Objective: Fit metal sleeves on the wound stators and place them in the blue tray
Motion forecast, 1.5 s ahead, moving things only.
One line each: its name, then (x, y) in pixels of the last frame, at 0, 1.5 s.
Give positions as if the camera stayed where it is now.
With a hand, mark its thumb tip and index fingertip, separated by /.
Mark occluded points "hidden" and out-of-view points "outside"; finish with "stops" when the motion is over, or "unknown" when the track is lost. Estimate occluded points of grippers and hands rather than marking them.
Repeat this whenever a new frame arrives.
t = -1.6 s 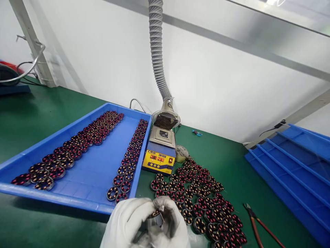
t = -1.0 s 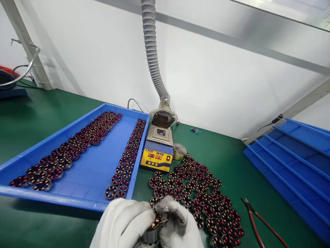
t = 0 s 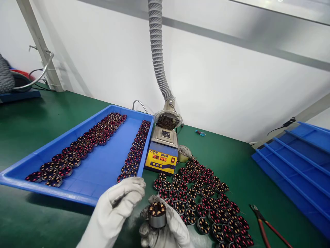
left hand: (142, 196)/(147, 197) (151, 227)/(152, 196)

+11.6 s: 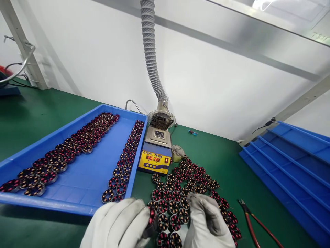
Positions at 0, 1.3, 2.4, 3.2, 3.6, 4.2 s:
sleeved stator with red windings: (151, 219) (151, 213) (152, 217) (156, 215) (157, 217) (152, 224)
left hand: (139, 222)/(146, 209) (139, 205)/(146, 198) (150, 234)/(152, 212) (136, 206)/(140, 188) (138, 192)/(141, 183) (150, 202)/(149, 192)
right hand: (177, 200)/(183, 203) (153, 212)/(144, 198) (155, 208)/(142, 203) (146, 222)/(161, 204) (151, 213)/(164, 214) (143, 224)/(153, 221)

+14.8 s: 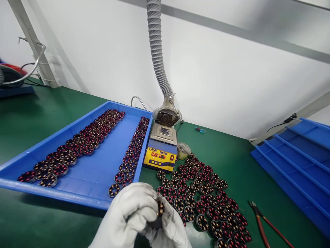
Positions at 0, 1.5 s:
left hand: (149, 209)/(154, 209) (134, 197)/(141, 198)
right hand: (161, 203)/(150, 197) (163, 211)/(150, 199)

